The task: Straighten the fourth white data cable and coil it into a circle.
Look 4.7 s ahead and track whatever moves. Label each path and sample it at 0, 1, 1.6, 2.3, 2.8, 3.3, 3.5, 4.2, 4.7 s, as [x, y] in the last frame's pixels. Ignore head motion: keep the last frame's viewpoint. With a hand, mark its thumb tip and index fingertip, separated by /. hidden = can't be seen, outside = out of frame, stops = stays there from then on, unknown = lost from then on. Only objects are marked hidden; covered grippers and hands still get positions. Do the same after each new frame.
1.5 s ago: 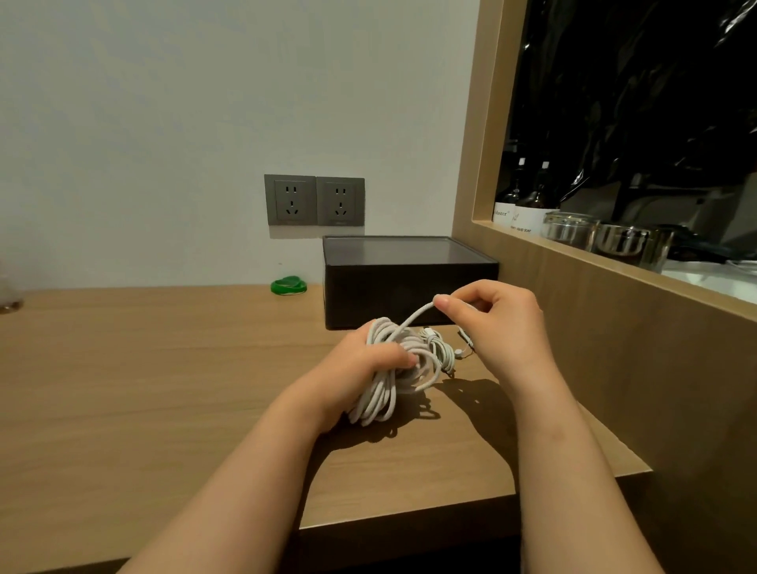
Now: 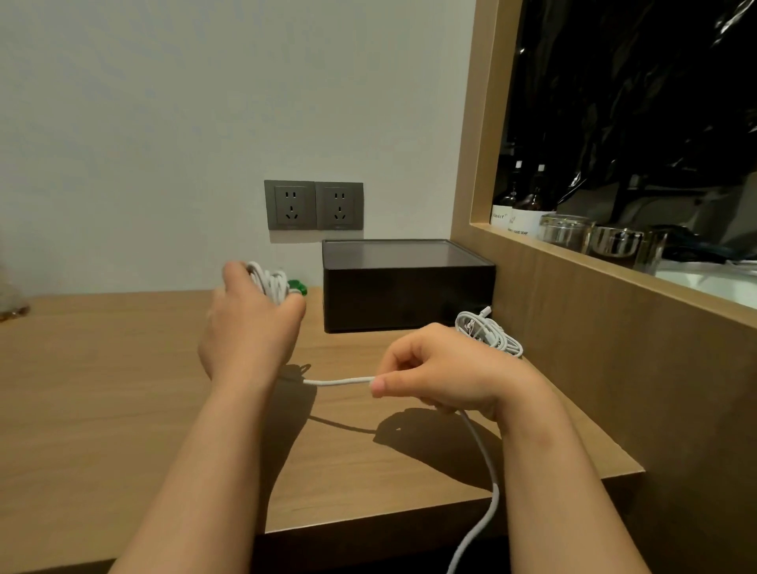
large white data cable coil: [270, 284] [339, 353] [288, 341] [233, 305] [247, 295] [303, 359] [313, 370] [278, 340] [260, 319]
left hand: [290, 289]/[251, 274] [388, 372]/[341, 338] [298, 332]/[335, 312] [223, 277]/[244, 268] [273, 301]/[239, 289] [346, 347]/[316, 346] [356, 395]/[322, 355] [269, 293]/[309, 295] [242, 290]/[266, 287]
right hand: [363, 383]/[369, 394] [391, 328]/[398, 331] [380, 284]/[383, 291] [315, 361]/[311, 366] [327, 365]/[325, 380] [364, 325]/[367, 327] [356, 323]/[366, 323] [343, 308]/[340, 315] [317, 351]/[313, 348]

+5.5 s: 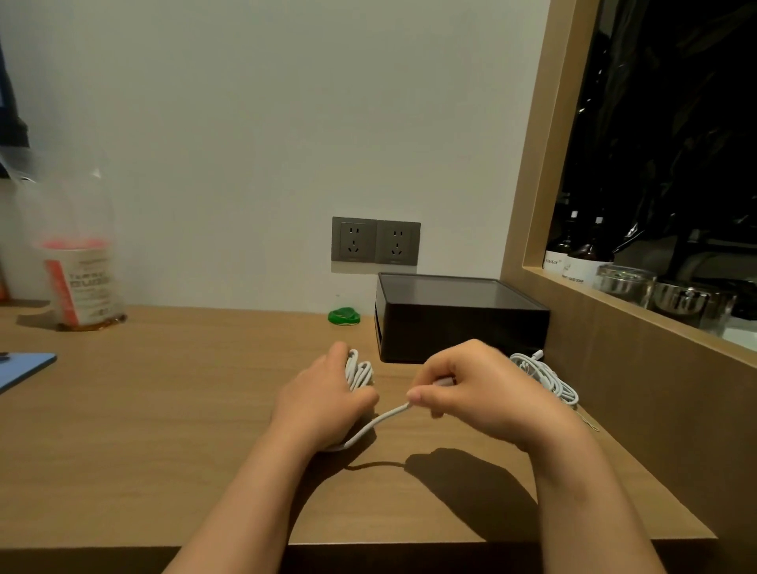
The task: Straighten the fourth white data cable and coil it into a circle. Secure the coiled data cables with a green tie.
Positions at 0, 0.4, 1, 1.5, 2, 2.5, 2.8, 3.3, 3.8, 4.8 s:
large white data cable coil: [357, 373] [382, 404] [346, 391] [299, 331] [298, 316] [314, 371] [377, 391] [393, 393] [394, 396] [389, 403]
green tie strap: [344, 316] [344, 316] [344, 316] [344, 316] [330, 315] [373, 358] [394, 347] [412, 337] [400, 336] [398, 339]
left hand: [375, 381]/[359, 356] [423, 423]/[398, 381] [360, 356]/[358, 344] [314, 336]/[310, 316] [313, 327]/[295, 305] [329, 391]/[312, 369] [393, 415]/[371, 379] [418, 426]/[392, 352] [412, 424]/[386, 336] [409, 440]/[395, 381]
right hand: [397, 389]/[396, 397] [407, 356]/[412, 351] [381, 328]/[353, 348] [347, 340]/[342, 328] [332, 319]/[333, 320] [375, 347]/[376, 343] [407, 365]/[402, 367] [389, 366]/[410, 351] [384, 368]/[395, 350] [387, 367]/[394, 357]

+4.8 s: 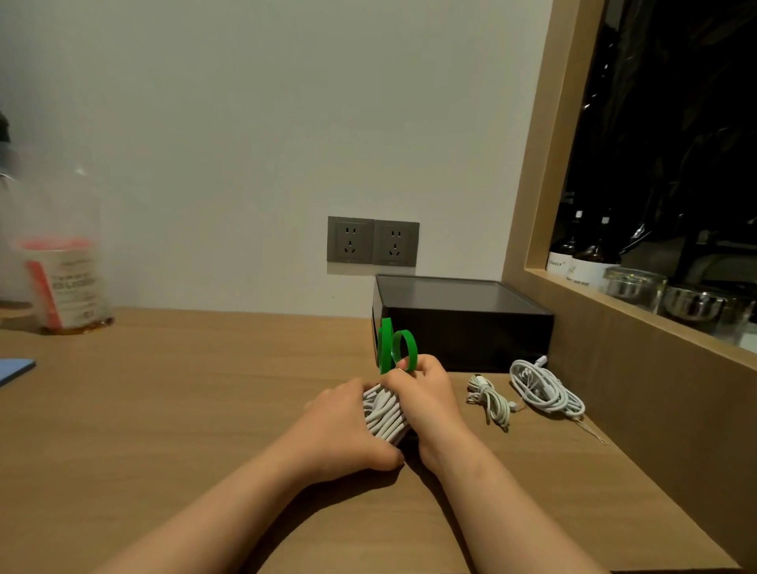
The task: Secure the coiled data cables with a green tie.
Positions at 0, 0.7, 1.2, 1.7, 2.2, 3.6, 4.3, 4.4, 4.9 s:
large white data cable coil: [384, 413] [399, 409] [374, 383] [383, 373] [397, 369] [404, 395] [401, 402] [398, 404] [361, 358]
green tie strap: [394, 344] [424, 368] [381, 378] [392, 365] [497, 413] [413, 411] [398, 421] [397, 423] [370, 354]
left hand: [405, 453]/[391, 390] [397, 443]/[388, 393] [384, 415]/[371, 374] [396, 403]/[385, 362] [400, 407]/[397, 354] [417, 419]/[384, 321] [400, 400]/[401, 332] [403, 397]/[399, 320] [365, 372]/[350, 329]
right hand: [382, 375]/[390, 363] [459, 334]/[439, 361] [408, 354]/[395, 366] [388, 381]/[400, 384] [545, 333]/[551, 315] [424, 328]/[415, 325] [404, 358]/[392, 374] [404, 358]/[392, 372] [386, 357]/[373, 377]

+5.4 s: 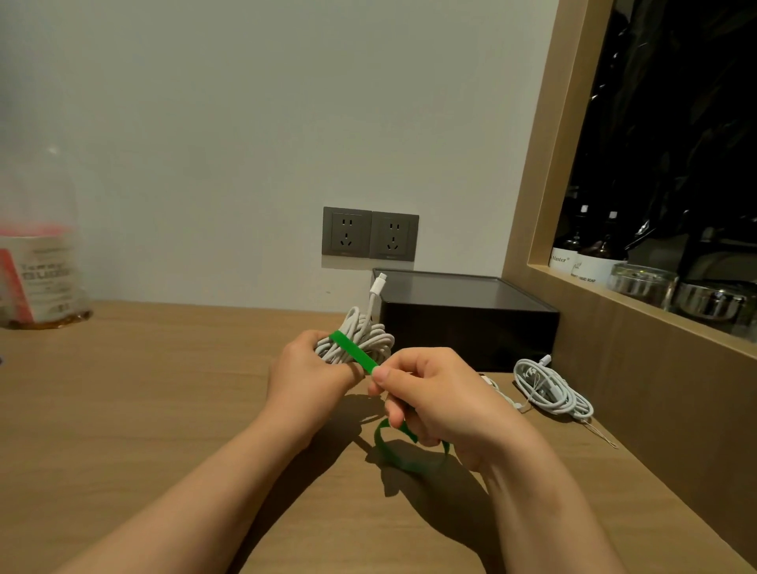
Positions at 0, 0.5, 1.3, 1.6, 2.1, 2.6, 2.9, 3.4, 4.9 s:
large white data cable coil: [358, 340] [335, 348] [352, 349] [360, 356] [399, 402] [416, 439] [430, 434] [408, 399] [360, 356]
green tie strap: [357, 353] [357, 352] [361, 354] [367, 360] [368, 393] [415, 417] [429, 411] [408, 386] [362, 351]
left hand: [360, 364]/[345, 337] [353, 368]/[354, 353] [361, 363]/[384, 341] [369, 357]/[391, 348] [390, 449]/[403, 393] [417, 475]/[416, 410] [428, 452]/[421, 394] [410, 417]/[394, 380] [377, 376]/[345, 347]
right hand: [371, 366]/[363, 390] [403, 374]/[393, 394] [406, 376]/[402, 396] [402, 368]/[393, 385] [401, 378]/[397, 390] [434, 366]/[430, 344] [436, 349]/[460, 341] [400, 365]/[433, 353] [390, 341]/[375, 358]

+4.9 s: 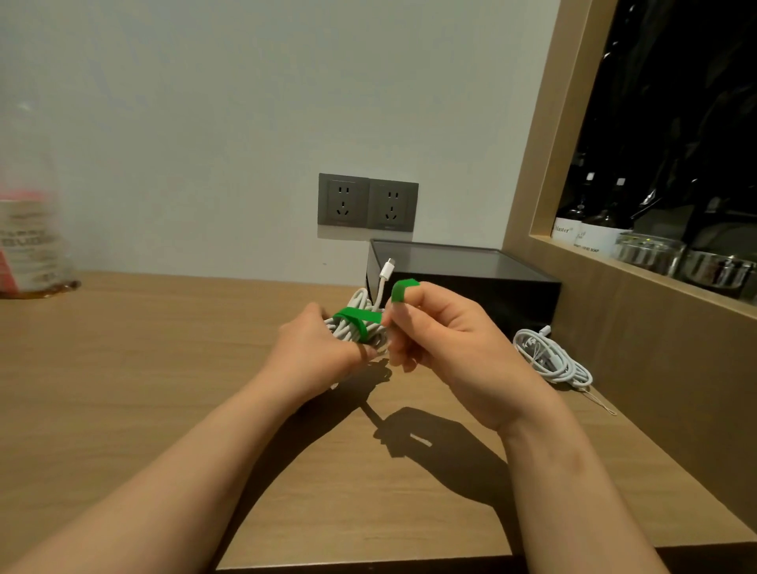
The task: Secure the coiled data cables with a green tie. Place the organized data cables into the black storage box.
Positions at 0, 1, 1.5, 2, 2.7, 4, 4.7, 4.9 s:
large white data cable coil: [358, 324] [344, 312] [355, 312] [361, 313] [364, 317] [453, 351] [469, 349] [468, 353]
green tie strap: [361, 318] [347, 305] [353, 302] [371, 306] [365, 300] [458, 335] [481, 336] [475, 332]
small off-white cable bundle: [495, 373] [495, 373] [495, 373] [495, 373] [495, 373] [495, 373] [521, 365] [523, 365]
bluish-white coiled cable: [552, 359] [552, 359] [552, 359] [552, 359] [552, 359] [537, 351] [524, 345] [525, 349]
left hand: [376, 345]/[343, 316] [364, 337]/[359, 317] [365, 336]/[381, 305] [365, 291]/[404, 318] [345, 283]/[393, 334] [457, 328]/[451, 307] [492, 341]/[489, 307] [476, 337]/[476, 319]
right hand: [391, 305]/[376, 322] [394, 322]/[384, 308] [390, 320]/[377, 320] [397, 315]/[392, 316] [391, 291]/[372, 322] [553, 365]/[536, 335] [537, 349]/[525, 313] [541, 350]/[531, 323]

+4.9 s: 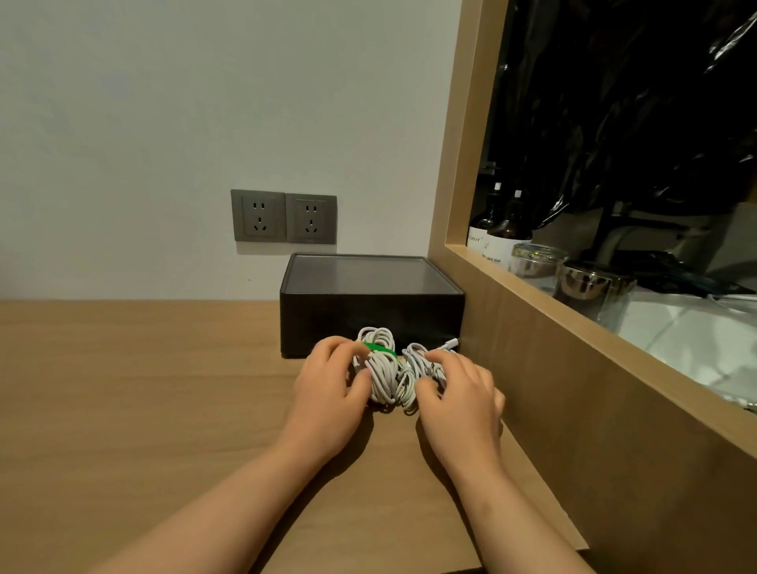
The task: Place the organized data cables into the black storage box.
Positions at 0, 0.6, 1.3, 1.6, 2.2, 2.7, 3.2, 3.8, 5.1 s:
large white data cable coil: [378, 368] [406, 379] [406, 379] [406, 379] [406, 379] [406, 379] [406, 379] [371, 355] [249, 279]
green tie strap: [380, 349] [379, 350] [378, 351] [378, 351] [378, 351] [378, 351] [378, 351] [357, 356] [242, 264]
small off-white cable bundle: [406, 386] [389, 381] stops
bluish-white coiled cable: [426, 363] [457, 374] stops
black storage box drawer: hidden [269, 309] [273, 302] [261, 304] [243, 303] [232, 294] [202, 302] [197, 306] [197, 306]
left hand: [365, 359]/[370, 340] [261, 328]/[272, 319] [291, 291]/[299, 305] [258, 287]/[255, 295] [256, 300]/[260, 292] [274, 300]/[281, 289] [224, 308]/[233, 294] [268, 337]/[284, 322] [244, 278]/[223, 246]
right hand: [426, 369]/[422, 341] [304, 315]/[306, 286] [299, 299]/[310, 293] [298, 301]/[311, 293] [297, 303]/[310, 293] [293, 301]/[307, 295] [291, 308]/[306, 293] [351, 358]/[356, 320] [298, 276]/[290, 269]

